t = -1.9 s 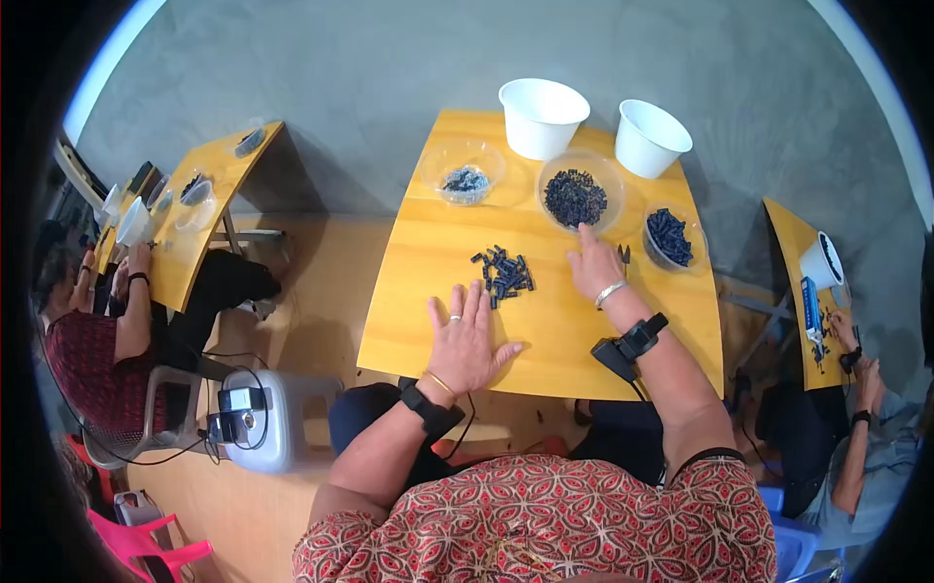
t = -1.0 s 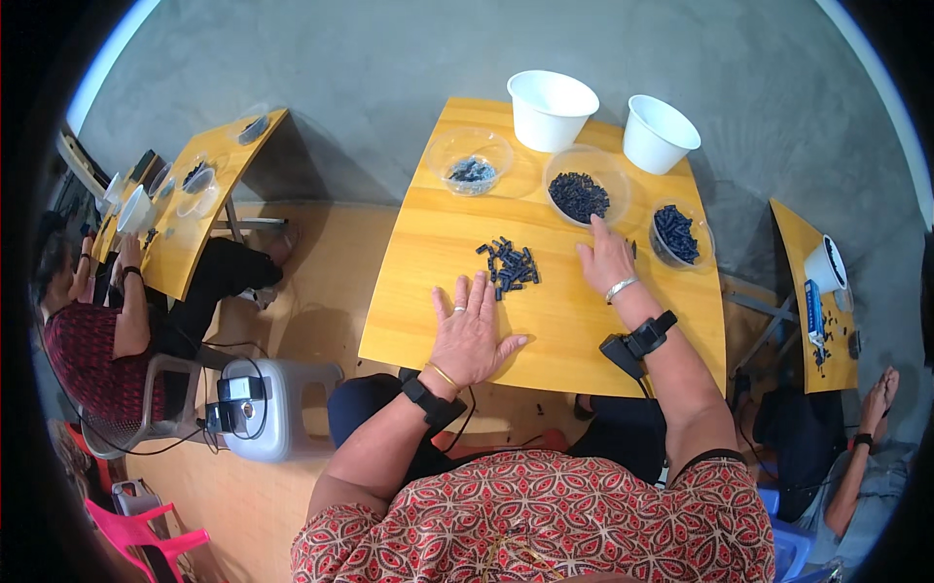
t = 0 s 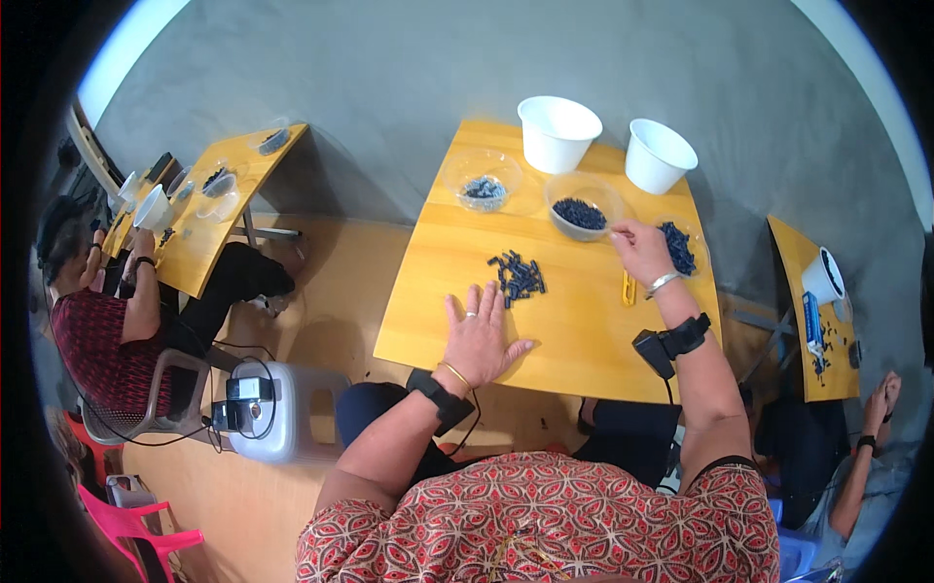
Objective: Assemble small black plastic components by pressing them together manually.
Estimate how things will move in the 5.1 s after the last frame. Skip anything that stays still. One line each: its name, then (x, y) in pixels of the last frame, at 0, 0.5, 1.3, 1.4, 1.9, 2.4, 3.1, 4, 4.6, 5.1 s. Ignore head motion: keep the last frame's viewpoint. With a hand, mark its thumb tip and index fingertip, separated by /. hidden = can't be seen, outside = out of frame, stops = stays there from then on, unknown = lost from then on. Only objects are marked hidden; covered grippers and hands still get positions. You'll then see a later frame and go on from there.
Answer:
large white plastic tub: (558, 134) (553, 131) (603, 103) (652, 106) (838, 276) (832, 351) (821, 374) (815, 358) stops
left hand: (529, 343)/(491, 293) (530, 350)/(495, 300) (530, 348)/(495, 298) (529, 346)/(494, 296) (526, 341)/(493, 291) (521, 339)/(484, 289) (514, 321)/(470, 283) stops
right hand: (611, 238)/(612, 231) (585, 122)/(584, 107) (628, 130)/(634, 131) (677, 139)/(683, 140) (839, 293)/(846, 295) (834, 360)/(840, 366) (824, 381)/(832, 386) (819, 366)/(826, 370) stops

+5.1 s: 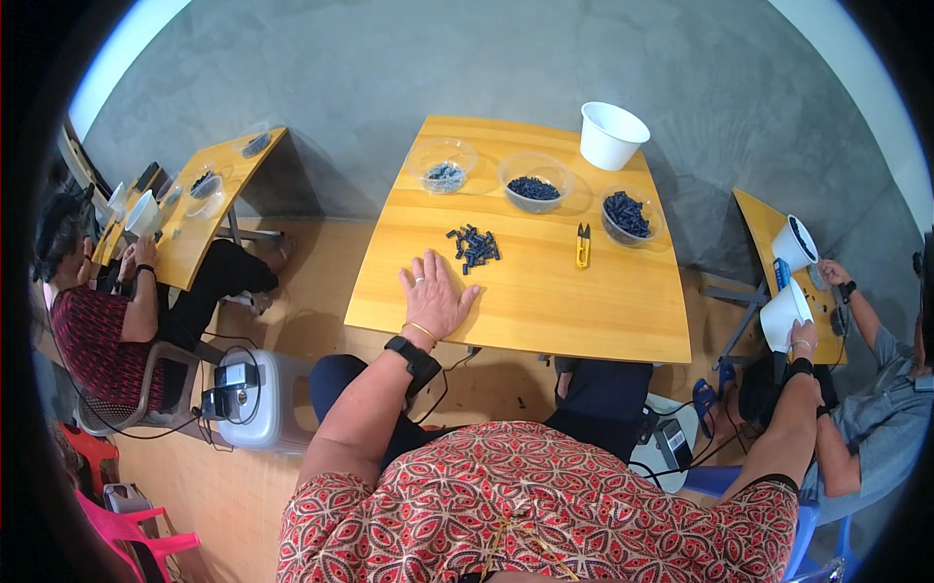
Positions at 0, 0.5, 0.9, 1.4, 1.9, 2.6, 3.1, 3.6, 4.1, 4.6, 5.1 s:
large white plastic tub: (785, 315) (782, 315) (781, 313) (781, 308) (782, 308) (779, 306) (778, 300) (776, 291) (772, 287) stops
right hand: (792, 323)/(800, 326) (790, 322)/(797, 325) (787, 319)/(795, 322) (787, 317)/(795, 321) (786, 316)/(793, 321) (785, 313)/(792, 318) (784, 309)/(792, 312) (782, 300)/(790, 303) (779, 296)/(786, 299) stops

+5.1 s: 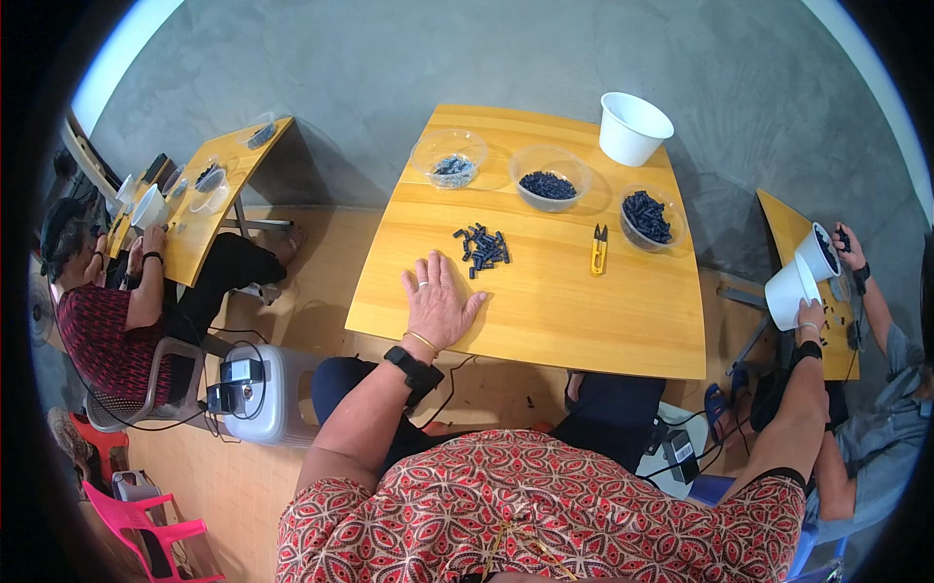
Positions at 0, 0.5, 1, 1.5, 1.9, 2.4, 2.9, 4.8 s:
large white plastic tub: (792, 293) (789, 291) (790, 289) (798, 279) (714, 229) (544, 269) (537, 268) (549, 216)
batch of black plastic components: hidden hidden hidden hidden (707, 238) (529, 288) (527, 294) (536, 225)
right hand: (799, 301)/(806, 305) (799, 298)/(807, 301) (800, 300)/(809, 296) (809, 306)/(814, 306) (742, 292)/(743, 288) (592, 328)/(584, 316) (628, 274)/(622, 250) (588, 247)/(580, 231)

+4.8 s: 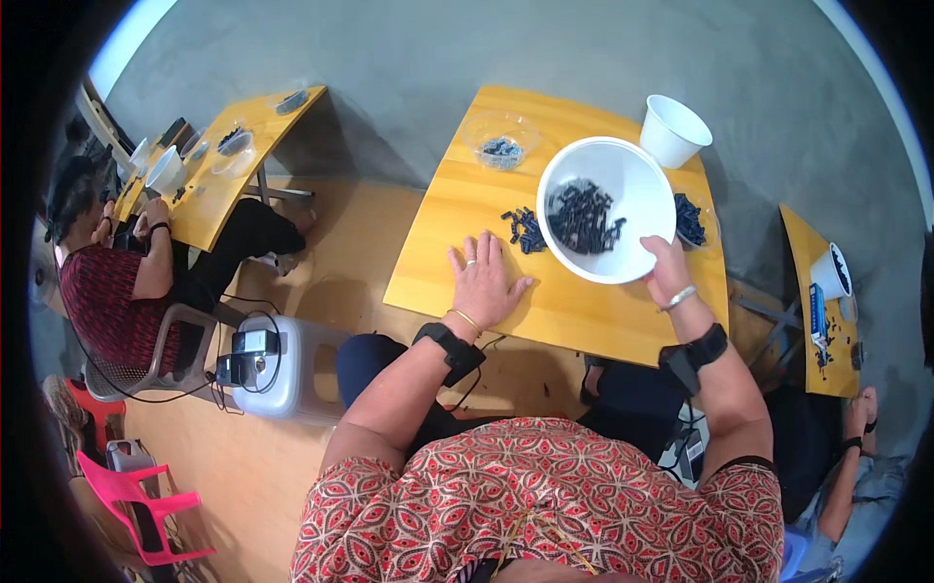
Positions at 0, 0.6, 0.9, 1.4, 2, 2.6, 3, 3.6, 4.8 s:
large white plastic tub: (606, 210) (575, 179) (568, 167) (563, 165) (569, 165) (574, 165) (573, 168) (585, 171) (590, 181)
batch of black plastic components: (584, 217) (579, 189) (578, 174) (569, 174) (569, 184) (568, 190) (570, 192) (580, 197) (585, 209)
left hand: (526, 282)/(488, 239) (540, 276)/(489, 215) (543, 260)/(492, 201) (555, 258)/(507, 194) (556, 259)/(510, 197) (555, 260)/(510, 198) (555, 261)/(512, 199) (554, 258)/(510, 199) (571, 290)/(517, 220)
right hand: (635, 244)/(625, 227) (603, 208)/(619, 177) (601, 193)/(616, 172) (597, 188)/(609, 166) (601, 191)/(615, 170) (605, 193)/(619, 172) (609, 193)/(622, 173) (618, 196)/(630, 174) (625, 210)/(636, 187)

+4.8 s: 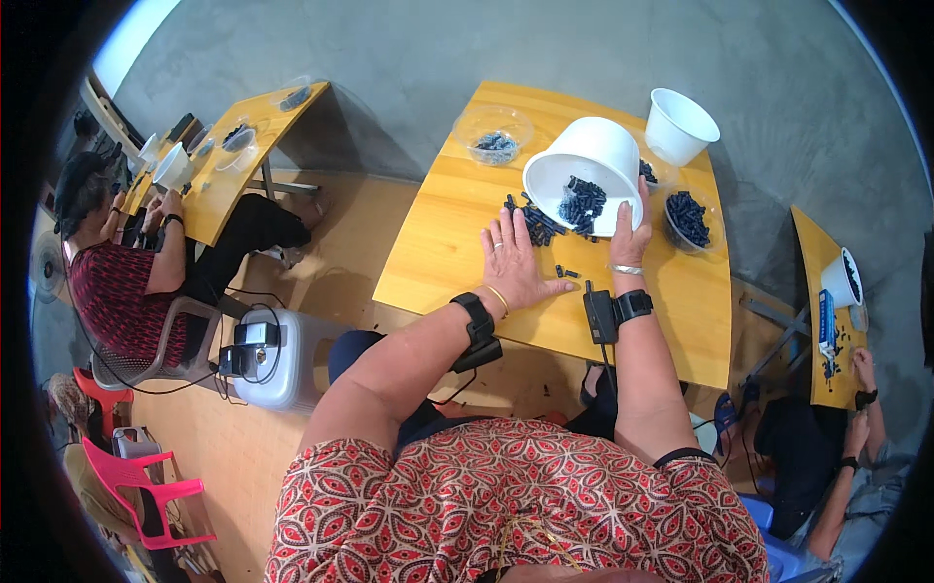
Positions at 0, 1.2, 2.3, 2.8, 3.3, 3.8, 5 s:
large white plastic tub: (584, 175) (597, 169) (701, 165) (610, 118) (578, 119) stops
batch of black plastic components: (582, 204) (576, 228) stops
right hand: (624, 205)/(636, 182) (632, 204)/(649, 184) (710, 206)/(716, 200) (649, 148)/(630, 149) (612, 134)/(608, 146) (638, 233)/(634, 231) (601, 291)/(602, 264)

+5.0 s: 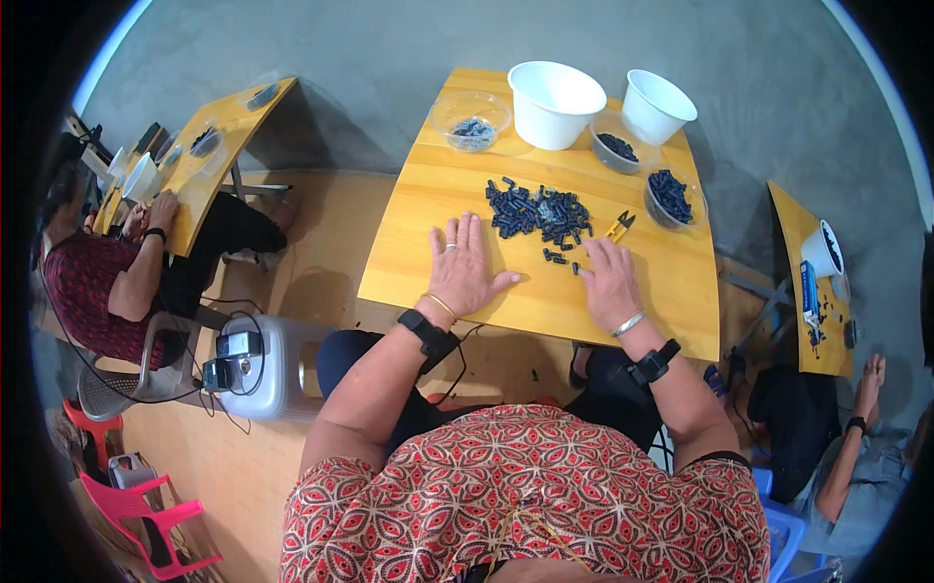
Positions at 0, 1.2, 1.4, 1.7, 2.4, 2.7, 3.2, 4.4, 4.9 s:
batch of black plastic components: (558, 214) (543, 213) (541, 212) (547, 212) (542, 222) (530, 215) (517, 208) stops
left hand: (516, 278)/(471, 219) (567, 293)/(513, 227) (568, 287)/(510, 225) (571, 287)/(513, 222) (545, 283)/(503, 225) (530, 276)/(495, 221) (509, 266)/(478, 216) (495, 272)/(454, 225) (489, 264)/(463, 223)
right hand: (588, 272)/(588, 245) (556, 219)/(551, 198) (564, 221)/(562, 203) (573, 222)/(579, 215) (565, 233)/(565, 226) (551, 229)/(548, 221) (534, 219)/(525, 211) (516, 250)/(512, 252) (491, 255)/(491, 256)

